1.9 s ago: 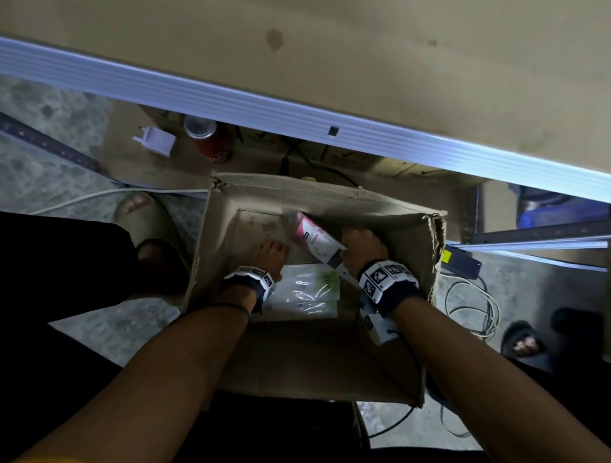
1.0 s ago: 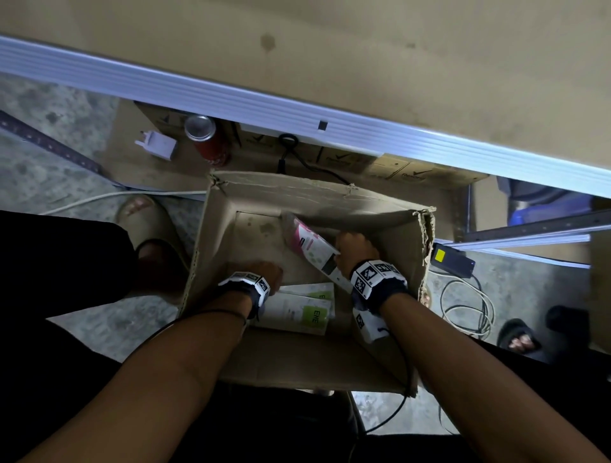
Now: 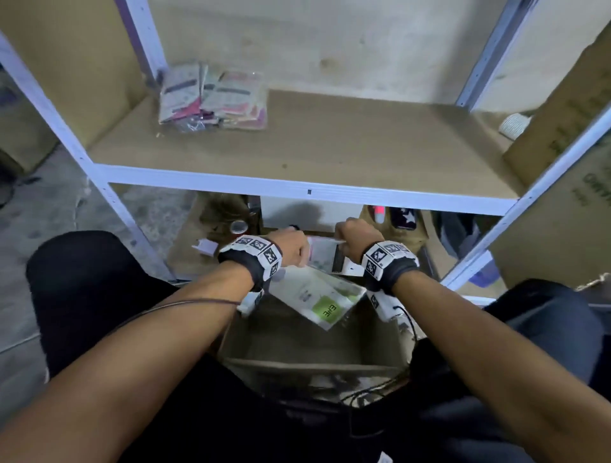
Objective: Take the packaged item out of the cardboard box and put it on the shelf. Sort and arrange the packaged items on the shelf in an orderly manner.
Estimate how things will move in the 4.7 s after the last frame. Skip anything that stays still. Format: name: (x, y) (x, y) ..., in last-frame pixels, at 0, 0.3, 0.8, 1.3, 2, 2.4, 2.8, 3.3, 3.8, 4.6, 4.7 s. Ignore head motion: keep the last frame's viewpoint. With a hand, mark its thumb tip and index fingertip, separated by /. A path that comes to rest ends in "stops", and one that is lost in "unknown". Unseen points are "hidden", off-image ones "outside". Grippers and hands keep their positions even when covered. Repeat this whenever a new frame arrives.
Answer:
bunch of white packets with green labels: (313, 295) (312, 251) (285, 142) (228, 91) (193, 103) (198, 96) (204, 94) (189, 68) (196, 83) stops
pink packet of beige stockings: (329, 255) (339, 214) (372, 162) (286, 111) (239, 98) (233, 93) (240, 95) (275, 92) (322, 79) (342, 134) (343, 137)
left hand: (295, 260)/(300, 269) (290, 211)/(296, 219) (249, 110)/(253, 110) (192, 87)/(199, 93) (159, 95)/(159, 106) (169, 91)/(173, 92) (185, 82)/(184, 93) (227, 55)/(220, 51) (320, 22)/(311, 68) (306, 78)/(306, 80) (309, 79)/(307, 84)
right hand: (346, 243)/(340, 239) (359, 206)/(355, 201) (377, 137)/(382, 133) (300, 99)/(298, 103) (248, 89)/(254, 95) (231, 91)/(252, 98) (240, 95)/(256, 97) (279, 87)/(288, 85) (330, 98)/(334, 80) (379, 134)/(373, 133) (379, 138)/(372, 133)

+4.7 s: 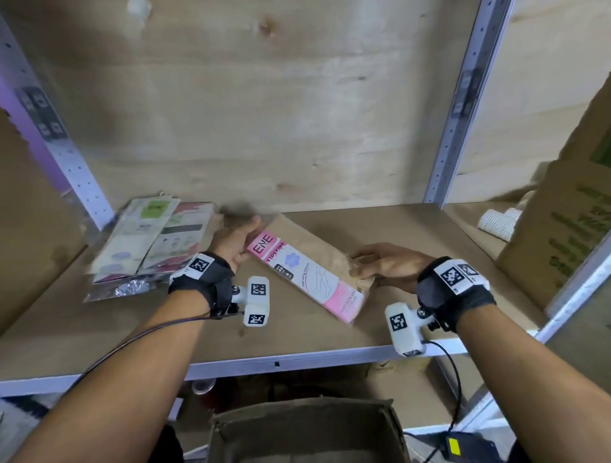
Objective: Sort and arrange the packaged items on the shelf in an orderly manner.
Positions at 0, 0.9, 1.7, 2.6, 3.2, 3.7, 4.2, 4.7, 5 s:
pink packet of beige stockings: (311, 268) (380, 235) (420, 234) stops
pink packet of black stockings: (180, 236) (180, 236) (180, 236) (180, 236) (179, 238) (249, 230) (284, 244) (309, 269) (312, 269)
left hand: (261, 219)/(260, 223) (376, 263)/(374, 258) (431, 261)/(412, 250) (227, 214)/(228, 218) (136, 228)/(140, 234) (222, 211)/(223, 219) (260, 226)/(262, 228) (257, 228)/(258, 238) (255, 227)/(259, 246)
right hand: (352, 276)/(343, 267) (398, 255)/(400, 252) (447, 253)/(452, 252) (307, 251)/(304, 249) (177, 250)/(209, 243) (268, 237)/(270, 231) (308, 251)/(308, 233) (345, 270)/(338, 262) (350, 273)/(338, 261)

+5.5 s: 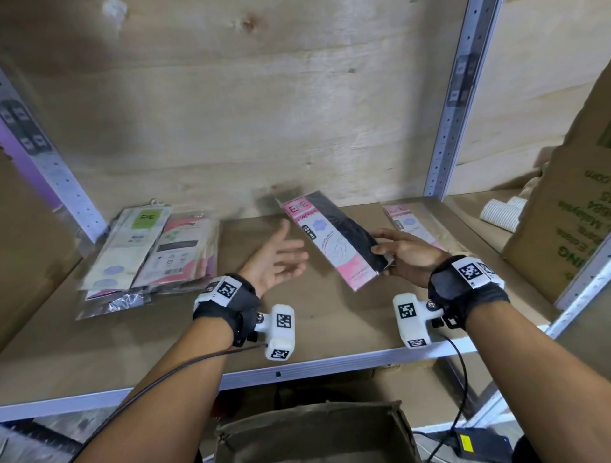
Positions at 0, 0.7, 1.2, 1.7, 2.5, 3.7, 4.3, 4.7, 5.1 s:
pink packet of black stockings: (335, 239) (358, 240) (364, 239) stops
pink packet of beige stockings: (176, 251) (176, 251) (176, 251) (176, 251) (175, 251) (291, 247) (328, 268) (341, 257) (396, 211)
left hand: (288, 223)/(303, 247) (359, 263)/(343, 253) (359, 264)/(346, 251) (339, 248)/(323, 240) (114, 248)/(114, 248) (265, 227)/(268, 228) (268, 223)/(273, 235) (278, 213)/(285, 225) (386, 222)/(379, 223)
right hand: (373, 252)/(362, 242) (379, 259)/(386, 256) (384, 258)/(393, 252) (383, 245)/(387, 234) (166, 263)/(200, 248) (327, 244)/(329, 234) (365, 265)/(357, 258) (380, 256)/(369, 248) (416, 224)/(419, 219)

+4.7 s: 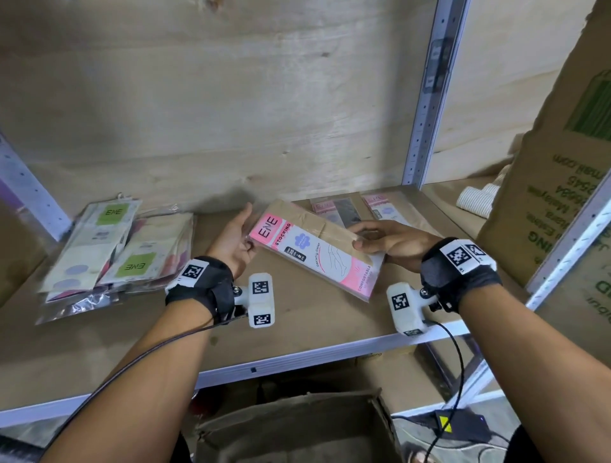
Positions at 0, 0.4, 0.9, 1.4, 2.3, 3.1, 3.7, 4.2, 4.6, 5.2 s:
pink packet of beige stockings: (317, 248) (371, 200) (402, 212) (403, 220) (398, 219) stops
green packet of beige foot socks: (149, 248) (149, 248) (149, 248) (149, 248) (149, 248) (145, 248) (179, 242) (233, 214) (242, 230) (273, 232)
left hand: (251, 204)/(260, 217) (362, 211)/(356, 212) (398, 232)/(396, 225) (399, 237)/(387, 228) (290, 218)/(292, 217) (95, 251)/(92, 255) (140, 266)/(152, 231) (232, 229)/(233, 229) (242, 227)/(243, 223) (266, 264)/(260, 250)
right hand: (356, 246)/(345, 238) (392, 213)/(396, 207) (426, 225)/(430, 221) (432, 233)/(438, 227) (378, 220)/(373, 217) (134, 254)/(180, 249) (209, 233)/(211, 226) (268, 181)/(268, 204) (280, 252)/(278, 251) (293, 256)/(303, 247)

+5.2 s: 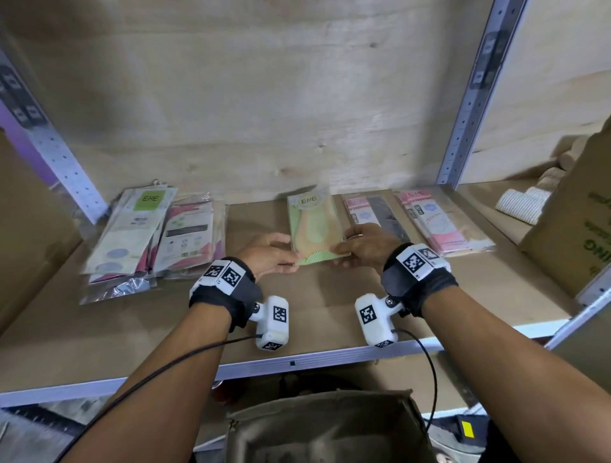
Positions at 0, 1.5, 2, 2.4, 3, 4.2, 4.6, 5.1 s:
pink packet of beige stockings: (185, 235) (185, 235) (185, 235) (187, 239) (211, 224) (302, 259) (322, 256) (408, 219)
left hand: (303, 258)/(294, 244) (303, 251)/(288, 239) (162, 230)/(165, 222) (134, 239)/(135, 233) (206, 195)/(206, 210) (239, 211)/(240, 229) (256, 203)/(258, 225) (327, 164)/(346, 186)
right hand: (331, 252)/(341, 243) (331, 250)/(342, 237) (233, 236)/(238, 240) (193, 256)/(228, 243) (261, 243)/(250, 228) (348, 263)/(338, 256) (370, 257)/(358, 248) (455, 227)/(443, 220)

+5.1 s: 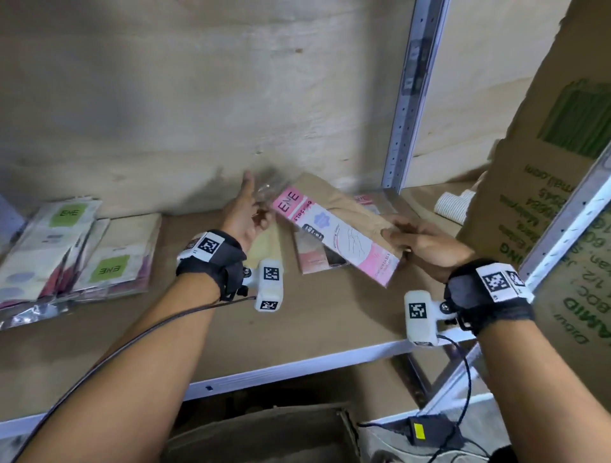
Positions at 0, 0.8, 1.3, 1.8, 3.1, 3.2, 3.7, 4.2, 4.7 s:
pink packet of beige stockings: (336, 227) (380, 223) stops
green packet of pink foot socks: (118, 252) (118, 252) (118, 252) (118, 252) (130, 250) (135, 250) (160, 243) (216, 233) (232, 270)
left hand: (251, 173)/(276, 195) (382, 241)/(375, 232) (381, 245)/(368, 234) (380, 246)/(365, 235) (35, 246)/(33, 244) (40, 251)/(41, 246) (130, 272)/(134, 246) (198, 236)/(203, 235) (175, 221)/(179, 232)
right hand: (382, 234)/(371, 227) (406, 233)/(410, 232) (406, 237)/(410, 236) (406, 236)/(408, 236) (110, 275)/(155, 258) (119, 276)/(163, 256) (170, 222)/(173, 224) (228, 259)/(236, 260) (256, 270)/(255, 273)

